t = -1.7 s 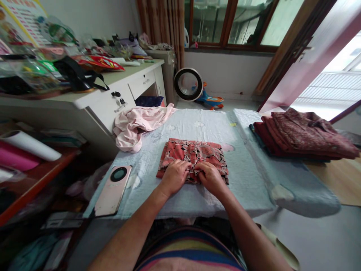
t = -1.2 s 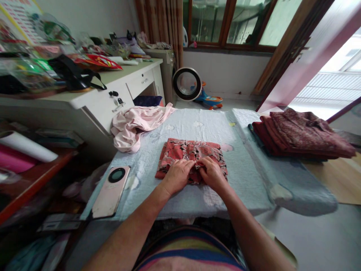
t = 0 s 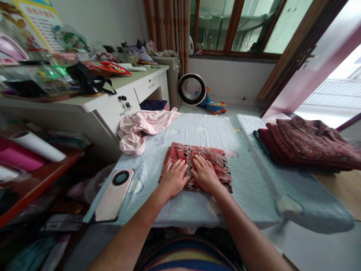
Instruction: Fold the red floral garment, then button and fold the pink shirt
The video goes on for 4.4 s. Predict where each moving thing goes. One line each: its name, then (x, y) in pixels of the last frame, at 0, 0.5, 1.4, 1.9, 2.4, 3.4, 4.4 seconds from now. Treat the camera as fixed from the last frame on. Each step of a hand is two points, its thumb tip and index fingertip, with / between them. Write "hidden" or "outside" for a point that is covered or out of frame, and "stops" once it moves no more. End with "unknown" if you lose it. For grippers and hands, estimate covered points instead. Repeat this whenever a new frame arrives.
left hand: (189, 176)/(189, 165) (188, 176)/(188, 166) (174, 162)/(170, 159) (175, 164)/(178, 161) (175, 161)/(178, 155) (191, 136)/(196, 134) (182, 172)/(178, 166)
right hand: (192, 170)/(191, 159) (191, 170)/(190, 160) (221, 164)/(225, 164) (218, 163)/(221, 166) (219, 161)/(218, 157) (216, 178)/(223, 171) (217, 156)/(216, 155)

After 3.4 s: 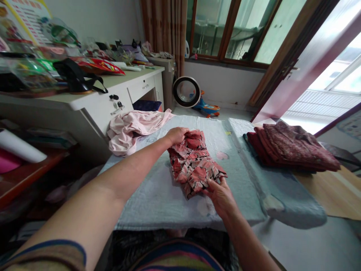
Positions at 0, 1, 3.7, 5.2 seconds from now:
red floral garment: (194, 163) (193, 166) (191, 167) (186, 172)
left hand: (184, 138)/(189, 136) (173, 173)/(170, 168) (173, 166)/(171, 156) (201, 175)/(204, 166)
right hand: (207, 179)/(213, 172) (208, 157)/(207, 156) unknown

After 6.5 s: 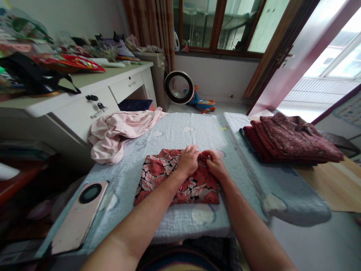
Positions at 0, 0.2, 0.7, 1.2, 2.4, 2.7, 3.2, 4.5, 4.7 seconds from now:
left hand: (198, 156)/(201, 153) (198, 155)/(199, 154) (197, 154)/(198, 152) (197, 155)/(199, 152) (201, 164)/(204, 162) (203, 180)/(203, 167) (181, 168)/(190, 166) (176, 163)/(177, 159) (176, 166)/(178, 166)
right hand: (207, 162)/(202, 155) (208, 163)/(201, 155) (204, 158)/(202, 157) (207, 157)/(207, 159) (209, 157)/(206, 157) (205, 160)/(200, 158) (208, 158)/(205, 157) (183, 168)/(178, 170) (182, 170)/(176, 170)

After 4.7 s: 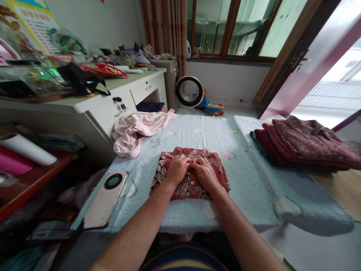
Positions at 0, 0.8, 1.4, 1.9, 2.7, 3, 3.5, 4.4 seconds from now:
left hand: (187, 163)/(190, 164) (190, 165)/(191, 162) (184, 163)/(190, 161) (184, 168)/(188, 162) (182, 157)/(185, 156) (184, 161)/(187, 162) (186, 165)/(190, 162) (185, 166)/(190, 160)
right hand: (193, 167)/(188, 167) (193, 165)/(188, 167) (191, 168)/(187, 165) (192, 172)/(188, 169) (193, 172)/(186, 169) (193, 173)/(186, 168) (192, 172)/(187, 168) (195, 177)/(186, 174)

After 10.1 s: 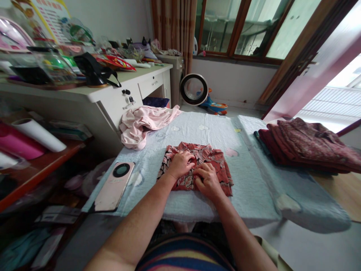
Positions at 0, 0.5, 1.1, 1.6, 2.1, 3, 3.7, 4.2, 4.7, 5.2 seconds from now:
right hand: (197, 176)/(192, 176) (196, 176)/(191, 172) (195, 176)/(191, 173) (194, 176)/(191, 174) (196, 176)/(192, 178) (195, 176)/(190, 176) (195, 175)/(190, 174) (197, 175)/(192, 166) stops

